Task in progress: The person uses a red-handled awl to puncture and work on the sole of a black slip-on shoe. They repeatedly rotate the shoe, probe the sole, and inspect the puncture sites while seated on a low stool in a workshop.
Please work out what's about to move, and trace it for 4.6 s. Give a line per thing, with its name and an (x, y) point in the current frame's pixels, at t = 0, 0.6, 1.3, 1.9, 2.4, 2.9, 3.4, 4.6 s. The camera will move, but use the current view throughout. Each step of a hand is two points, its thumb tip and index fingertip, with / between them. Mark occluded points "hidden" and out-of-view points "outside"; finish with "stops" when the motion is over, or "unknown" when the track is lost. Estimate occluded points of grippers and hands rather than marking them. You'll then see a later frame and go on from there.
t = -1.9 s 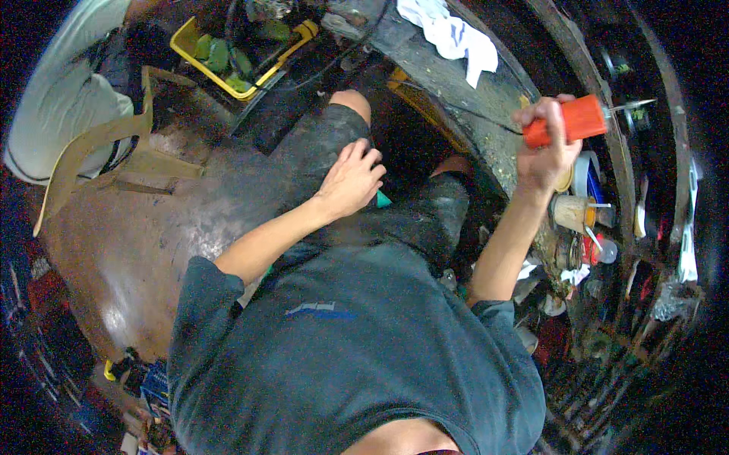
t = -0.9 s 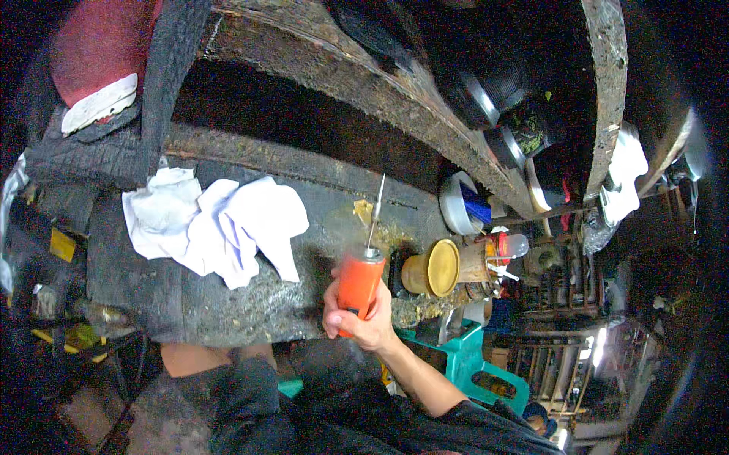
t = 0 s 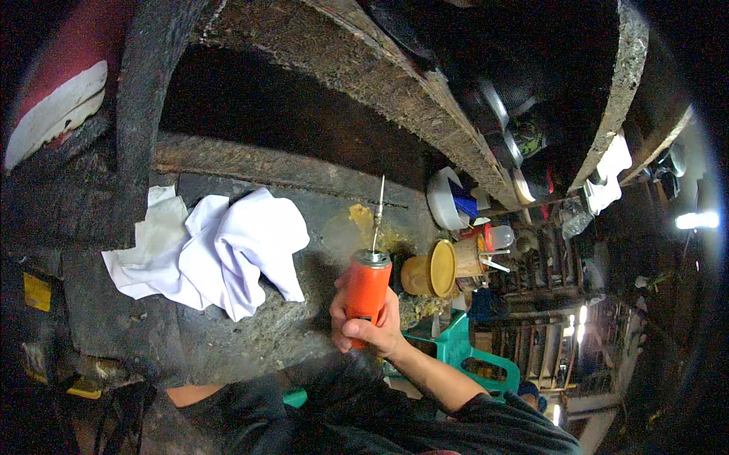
red-handled awl tool: (368, 289) (346, 272) (352, 264) (349, 266) (345, 269) (371, 285) (344, 450) (255, 451)
black slip-on shoe: hidden hidden (234, 431) (252, 425) (273, 413) outside outside outside
left hand: (246, 308)/(243, 308) (281, 331)/(275, 325) outside (216, 453)/(211, 444) (306, 405)/(279, 391) outside outside/(157, 446) outside
right hand: (340, 328)/(341, 281) (323, 298)/(322, 265) (332, 279)/(330, 260) (329, 283)/(326, 263) (326, 291)/(323, 261) (364, 291)/(349, 260) outside/(312, 451) outside/(253, 448)

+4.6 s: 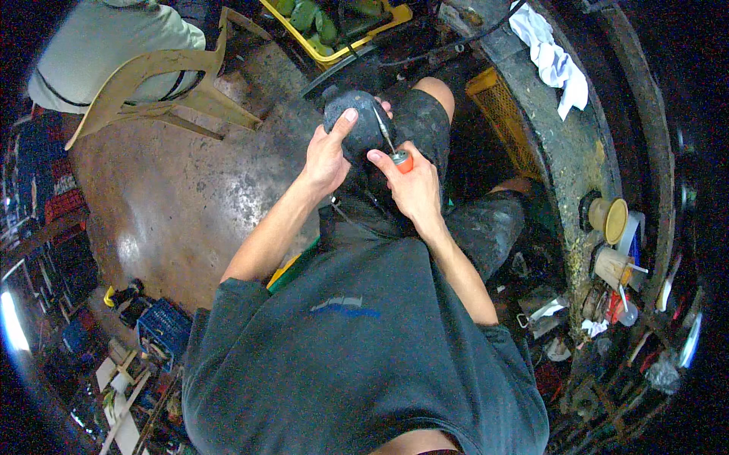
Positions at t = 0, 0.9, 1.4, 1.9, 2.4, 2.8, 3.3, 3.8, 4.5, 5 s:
red-handled awl tool: (402, 163) (410, 168) (392, 155) (402, 184) (394, 183) (390, 187) (403, 179) (411, 173) (387, 166) (380, 180)
left hand: (354, 109)/(372, 100) (332, 96)/(358, 76) (330, 87)/(372, 73) (320, 90)/(355, 71) (321, 88)/(361, 70) (321, 89)/(361, 71) (328, 86)/(368, 68) (327, 90)/(366, 72) (330, 96)/(360, 68) (327, 94)/(365, 72)
right hand: (371, 153)/(396, 167) (373, 163)/(393, 173) (357, 155)/(382, 154) (366, 184)/(396, 174) (360, 187)/(390, 176) (358, 193)/(389, 178) (368, 179)/(394, 175) (373, 171)/(397, 171) (351, 169)/(378, 158) (344, 186)/(374, 169)

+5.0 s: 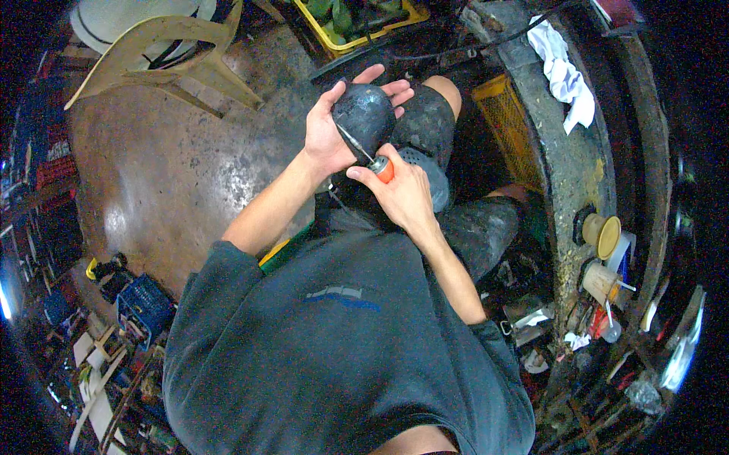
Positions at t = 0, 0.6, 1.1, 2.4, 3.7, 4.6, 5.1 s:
red-handled awl tool: (383, 169) (385, 175) (387, 178) (392, 177) (383, 158) (392, 159) (405, 170)
left hand: (342, 77)/(382, 62) (339, 80)/(380, 64) (339, 82)/(378, 70) (340, 80)/(384, 65) (333, 105)/(362, 106) (334, 99)/(357, 84) (352, 122)/(361, 109)
right hand: (347, 171)/(377, 159) (351, 175)/(383, 170) (353, 178)/(384, 170) (360, 173)/(386, 175) (350, 158)/(377, 153) (358, 154)/(380, 153) (376, 157)/(393, 149)

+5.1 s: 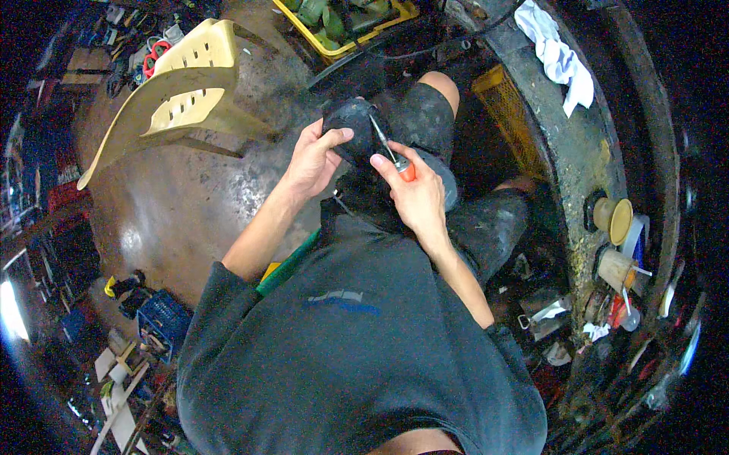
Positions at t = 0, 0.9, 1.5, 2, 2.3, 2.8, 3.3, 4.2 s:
red-handled awl tool: (406, 169) (401, 165) (396, 163) (396, 164) (400, 166) (388, 164) (388, 165) (385, 175)
left hand: (348, 127)/(356, 112) (352, 135)/(363, 122) (358, 138)/(369, 121) (359, 142)/(372, 114) (341, 107)/(356, 83) (330, 95)/(368, 82) unknown
right hand: (375, 159)/(392, 150) (368, 156)/(387, 149) (363, 158)/(388, 148) (362, 158)/(386, 147) (364, 162)/(389, 142) (354, 156)/(382, 137) (353, 161)/(382, 138) (350, 182)/(378, 141)

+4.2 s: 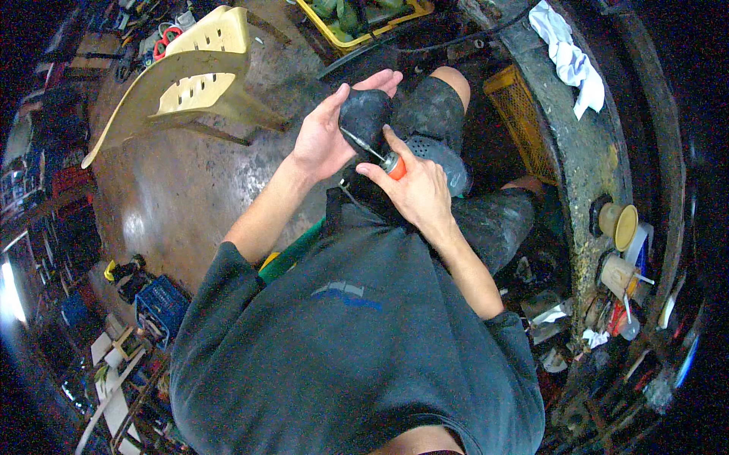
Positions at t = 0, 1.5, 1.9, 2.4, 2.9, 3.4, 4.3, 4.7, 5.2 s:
red-handled awl tool: (394, 166) (403, 156) (406, 157) (407, 158) (401, 160) (404, 151) (399, 154) (397, 155) (394, 157)
left hand: (346, 80)/(389, 73) (349, 81)/(395, 77) (355, 85)/(399, 83) (337, 80)/(376, 66) (338, 82)/(377, 70) (345, 85)/(381, 71) stops
right hand: (358, 171)/(388, 132) (367, 164)/(395, 136) (372, 170)/(398, 138) (372, 157)/(393, 128) (365, 162)/(387, 128) (370, 141)/(387, 133) (364, 148)/(386, 134) (363, 153)/(386, 135) (357, 159)/(384, 128)

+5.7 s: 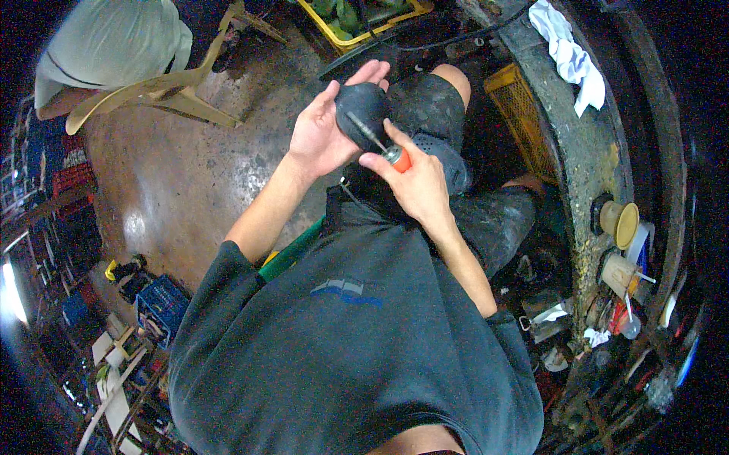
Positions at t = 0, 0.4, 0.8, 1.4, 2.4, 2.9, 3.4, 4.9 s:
red-handled awl tool: (398, 159) (406, 158) (405, 153) (401, 164) (408, 171) (430, 174) (536, 184) (441, 207)
black slip-on shoe: (371, 130) (373, 132) (373, 131) (373, 138) (371, 154) (369, 163) (420, 147) (429, 128)
left hand: (335, 78)/(375, 64) (336, 83)/(370, 71) (342, 86)/(378, 77) (343, 86)/(382, 81) unknown
right hand: (362, 159)/(388, 127) (370, 152)/(396, 126) (371, 147)/(395, 123) (367, 168)/(390, 132) (374, 175)/(395, 137) (398, 178)/(409, 152) (512, 157)/(520, 152) (405, 199)/(446, 159)

